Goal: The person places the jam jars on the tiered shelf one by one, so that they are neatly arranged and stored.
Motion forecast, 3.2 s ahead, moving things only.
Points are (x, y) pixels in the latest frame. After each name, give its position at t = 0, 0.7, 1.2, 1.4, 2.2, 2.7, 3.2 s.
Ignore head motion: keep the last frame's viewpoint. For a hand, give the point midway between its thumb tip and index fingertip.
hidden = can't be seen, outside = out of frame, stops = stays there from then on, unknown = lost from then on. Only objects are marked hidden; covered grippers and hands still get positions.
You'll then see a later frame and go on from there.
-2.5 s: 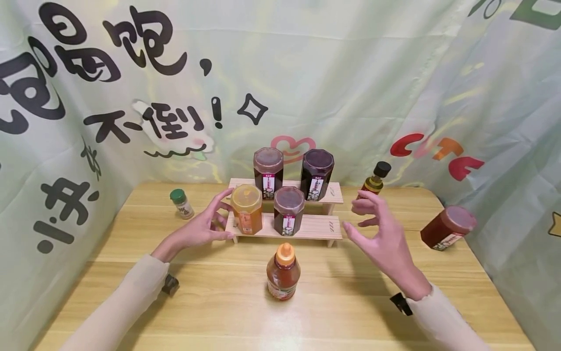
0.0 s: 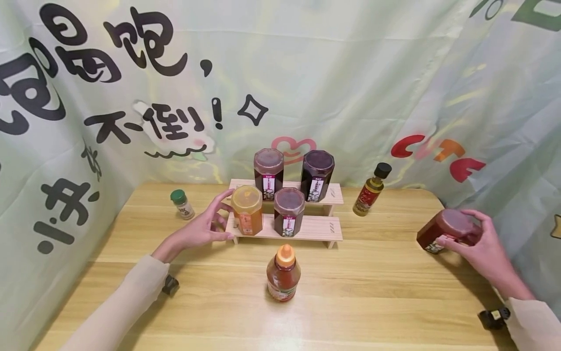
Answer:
red jam jar: (444, 231) (433, 232) (407, 228) (393, 228) (346, 219) (337, 216) (333, 215)
right hand: (461, 227) (446, 226) (419, 223) (404, 222) (353, 214) (343, 211) (340, 209)

